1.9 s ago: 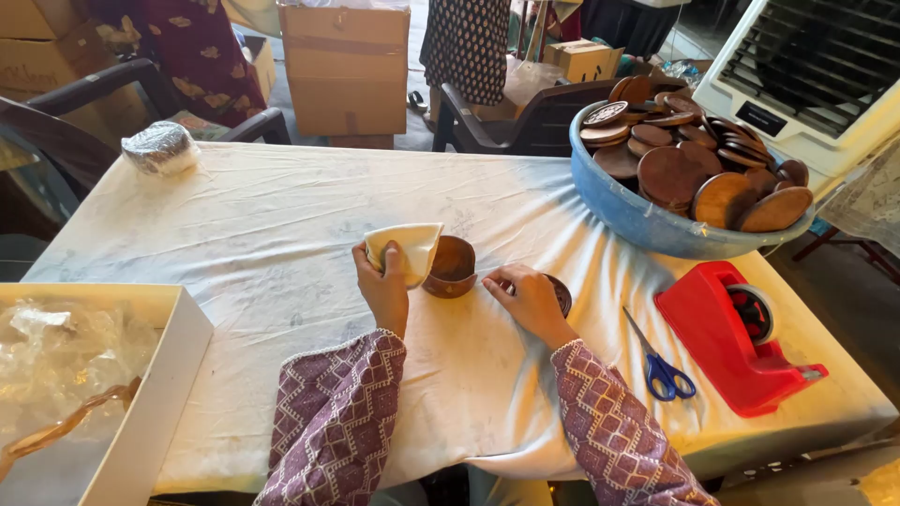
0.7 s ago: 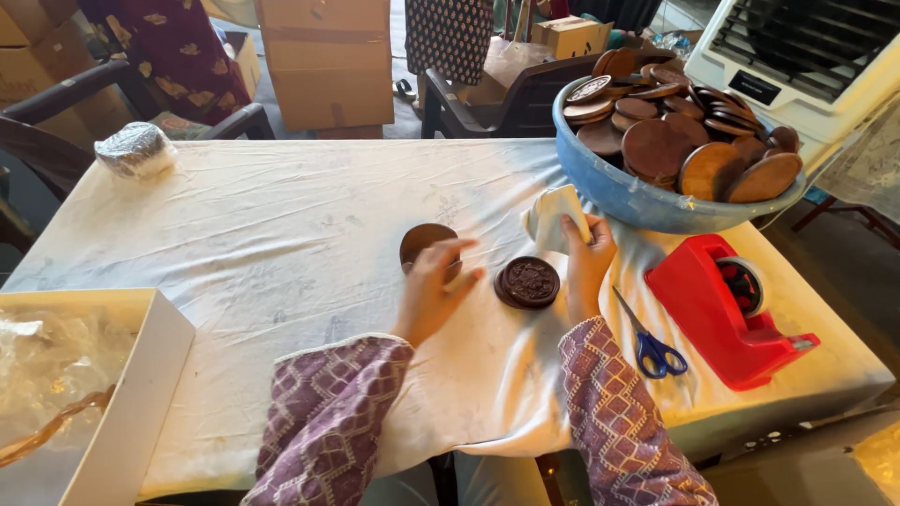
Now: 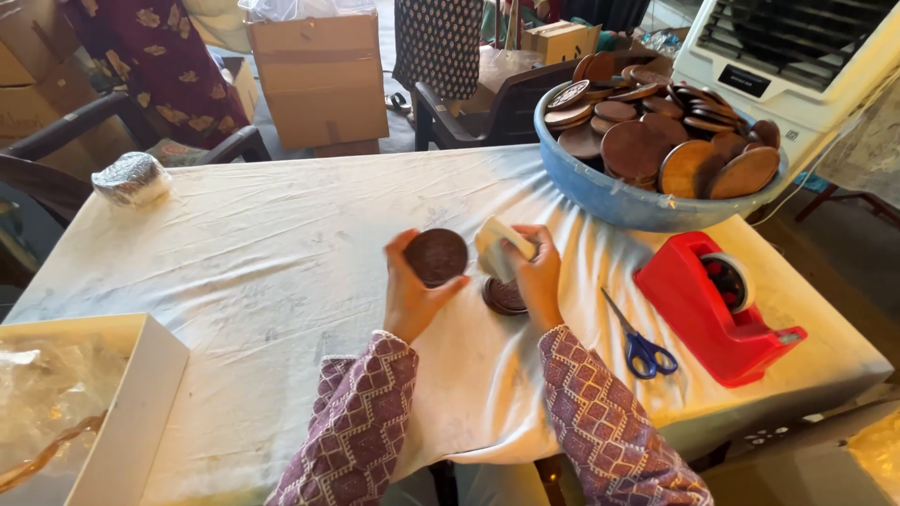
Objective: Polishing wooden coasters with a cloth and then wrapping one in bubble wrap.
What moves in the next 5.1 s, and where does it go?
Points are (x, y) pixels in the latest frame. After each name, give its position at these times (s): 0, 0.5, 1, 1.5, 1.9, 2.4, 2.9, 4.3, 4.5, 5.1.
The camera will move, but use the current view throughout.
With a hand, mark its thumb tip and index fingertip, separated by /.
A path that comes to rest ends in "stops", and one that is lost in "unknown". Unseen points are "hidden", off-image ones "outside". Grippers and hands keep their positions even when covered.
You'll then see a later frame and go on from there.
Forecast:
folded cream polishing cloth: (501, 246) (482, 252) (441, 268) (447, 265) (446, 272) (454, 271) (463, 268) (470, 260) (460, 281) (463, 280)
dark round wooden coaster: (436, 257) (420, 259) (409, 255) (417, 256) (427, 272) (441, 283) (442, 280) (435, 269) (439, 276) (431, 266)
left hand: (466, 276)/(410, 231) (452, 282)/(407, 226) (439, 274)/(392, 226) (447, 277)/(401, 226) (454, 287)/(426, 235) (471, 306)/(439, 240) (470, 306)/(440, 243) (468, 296)/(429, 236) (470, 306)/(443, 244) (464, 293)/(428, 234)
right hand: (507, 237)/(517, 235) (485, 253)/(476, 232) (445, 292)/(425, 257) (445, 281)/(433, 252) (446, 281)/(437, 246) (459, 274)/(443, 248) (461, 268)/(458, 247) (468, 265)/(461, 248) (453, 284)/(446, 268) (461, 288)/(449, 276)

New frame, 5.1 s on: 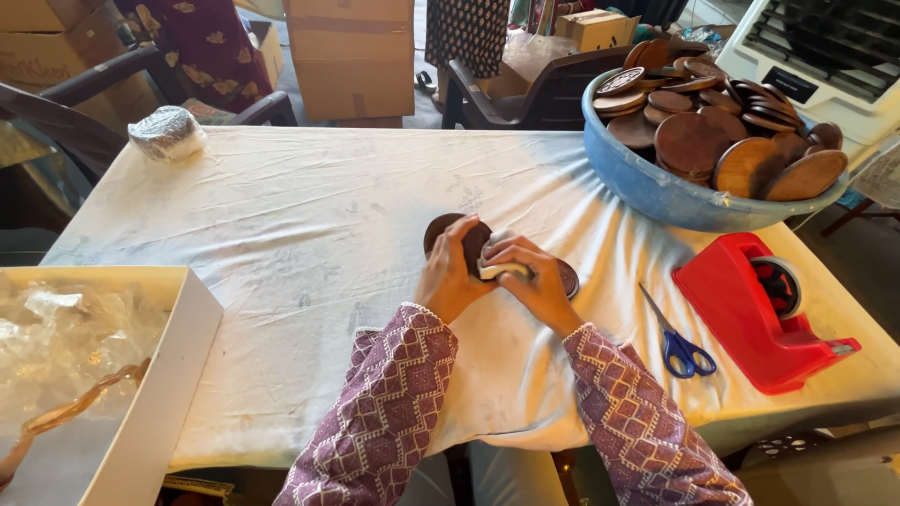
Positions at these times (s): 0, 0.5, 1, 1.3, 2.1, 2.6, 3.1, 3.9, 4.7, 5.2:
folded cream polishing cloth: (503, 267) (501, 255) (499, 252) (520, 248) (498, 238) (514, 213) (529, 237) (479, 249) (525, 236) (517, 258)
dark round wooden coaster: (478, 250) (473, 248) (477, 249) (483, 252) (484, 250) (517, 245) (493, 230) (467, 240) (509, 239) (477, 234)
left hand: (502, 281)/(472, 217) (501, 278)/(462, 212) (500, 279)/(476, 220) (505, 272)/(466, 208) (448, 230)/(491, 229) (519, 271)/(512, 225) (518, 270)/(499, 219) (432, 224)/(476, 217) (504, 260)/(500, 213) (497, 258)/(441, 197)
right hand: (500, 275)/(489, 262) (496, 271)/(488, 259) (480, 268)/(486, 224) (510, 249)/(507, 227) (491, 250)/(494, 211) (533, 227)/(522, 194) (511, 239)/(508, 226) (472, 273)/(469, 226) (518, 249)/(520, 203) (514, 242)/(504, 236)

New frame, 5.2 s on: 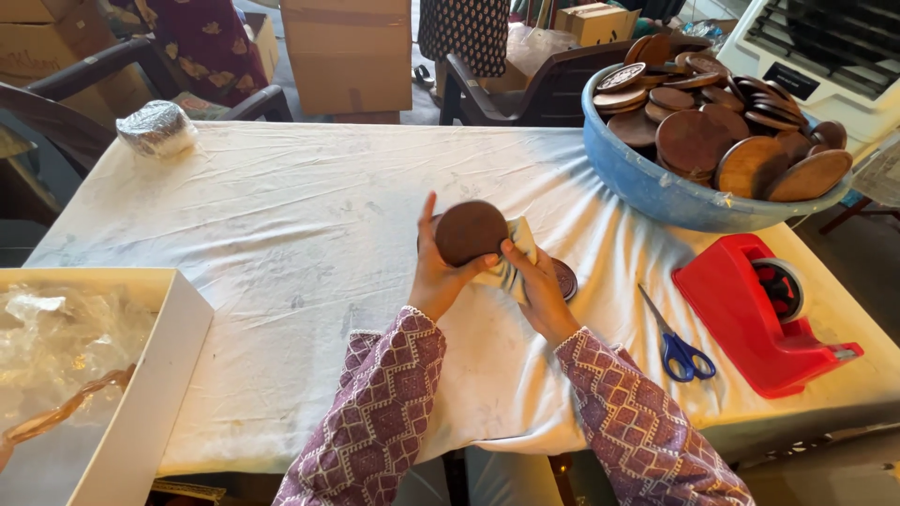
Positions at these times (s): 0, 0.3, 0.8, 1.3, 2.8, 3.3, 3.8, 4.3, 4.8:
folded cream polishing cloth: (512, 257) (535, 234) (502, 238) (493, 246) hidden (516, 227) (532, 246) (474, 252) (472, 230)
dark round wooden coaster: (471, 233) (480, 237) (487, 248) hidden hidden (503, 241) (497, 240) (497, 238) (502, 231)
left hand: (492, 257)/(435, 195) (461, 234)/(471, 218) (451, 232)/(495, 225) (455, 233)/(500, 224) (470, 237)/(496, 229) (491, 244)/(493, 215) (513, 267)/(492, 204) (451, 227)/(481, 226) (526, 289)/(505, 215)
right hand: (510, 241)/(499, 235) (516, 237)/(524, 224) (494, 252)/(510, 204) (488, 251)/(500, 201) (479, 263)/(495, 209) (508, 237)/(514, 201) (532, 224)/(511, 225) (483, 277)/(472, 228) (518, 253)/(506, 236)

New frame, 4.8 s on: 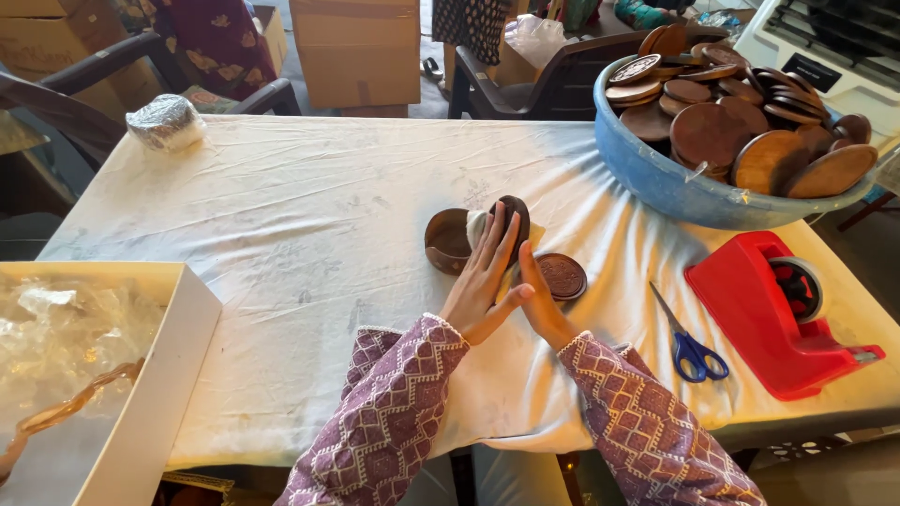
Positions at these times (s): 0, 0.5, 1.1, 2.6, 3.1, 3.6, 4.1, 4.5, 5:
folded cream polishing cloth: (481, 228) (544, 241) (541, 246) (516, 253) (515, 244) (527, 248) (529, 244) (550, 236) (474, 246)
dark round wooden coaster: (510, 229) (492, 229) (508, 235) (489, 247) (492, 241) (491, 247) (496, 248) (495, 242) (493, 238)
left hand: (533, 288)/(513, 213) (508, 262)/(510, 216) (517, 271)/(532, 231) (504, 273)/(489, 206) (510, 263)/(492, 206) (508, 268)/(492, 208) (511, 270)/(501, 217) (497, 243)/(460, 199) (455, 223)/(483, 214)
right hand: (526, 251)/(515, 234) (522, 236)/(520, 230) (543, 228)/(521, 224) (488, 260)/(497, 245) (495, 255)/(499, 261) (502, 249)/(509, 253) (510, 249)/(510, 267) (531, 231)/(527, 227) (461, 281)/(479, 218)

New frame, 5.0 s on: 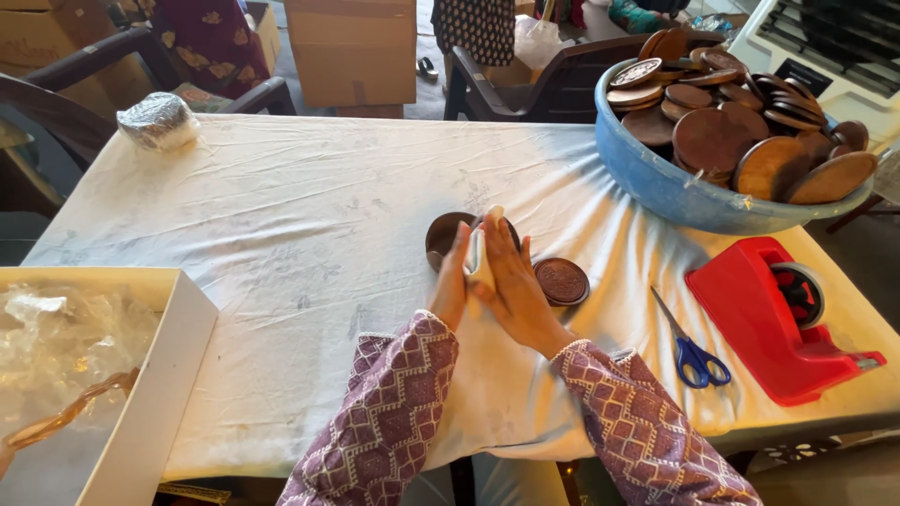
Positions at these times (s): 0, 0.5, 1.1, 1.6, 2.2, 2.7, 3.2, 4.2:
folded cream polishing cloth: (481, 253) (532, 248) (546, 255) (540, 250) (565, 243) (574, 251) (548, 263) (497, 250)
dark round wooden coaster: (498, 243) (515, 229) (528, 236) (490, 231) (456, 251) stops
carved round wooden coaster: (561, 280) (561, 280) (561, 280) (561, 280) (561, 280) (561, 280) (553, 297) (489, 251)
left hand: (460, 228)/(488, 218) (554, 312)/(526, 229) (519, 281)/(521, 237) (501, 268)/(464, 209) (472, 257)/(428, 217) (434, 234)/(428, 219) (434, 231)/(429, 221) (464, 235)/(494, 239)
right hand: (467, 289)/(487, 224) (556, 235)/(524, 218) (575, 221)/(528, 222) (563, 221)/(535, 226) (599, 218)/(574, 214) (570, 232)/(578, 242) (529, 305)/(549, 248) (490, 271)/(499, 222)

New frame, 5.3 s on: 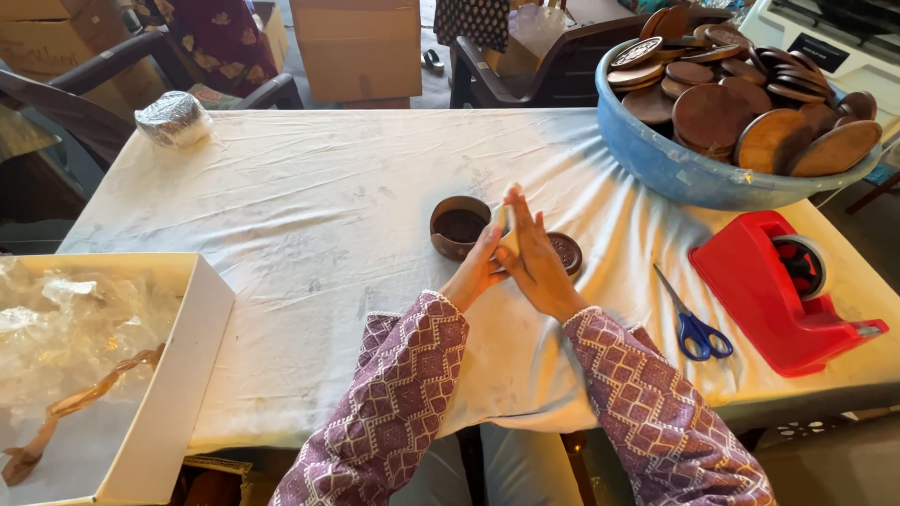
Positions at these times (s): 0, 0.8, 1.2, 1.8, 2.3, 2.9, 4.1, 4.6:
folded cream polishing cloth: (506, 228) (550, 229) (547, 223) (514, 229) (501, 238) (489, 244) (525, 222) (550, 238)
carved round wooden coaster: hidden (524, 225) (507, 232) (503, 250) (491, 230) (478, 222) (509, 231) (503, 227)
left hand: (491, 227)/(508, 226) (530, 259)/(524, 212) (490, 224)/(507, 228) (476, 216)/(517, 222) (456, 210)/(504, 208) (441, 208)/(491, 205) (532, 275)/(516, 205) (507, 241)/(472, 189)
right hand: (499, 246)/(520, 191) (541, 218)/(528, 208) (522, 231)/(527, 217) (499, 241)/(510, 192) (484, 255)/(497, 197) (475, 268)/(480, 208) (536, 219)/(503, 214) (533, 218)/(527, 216)

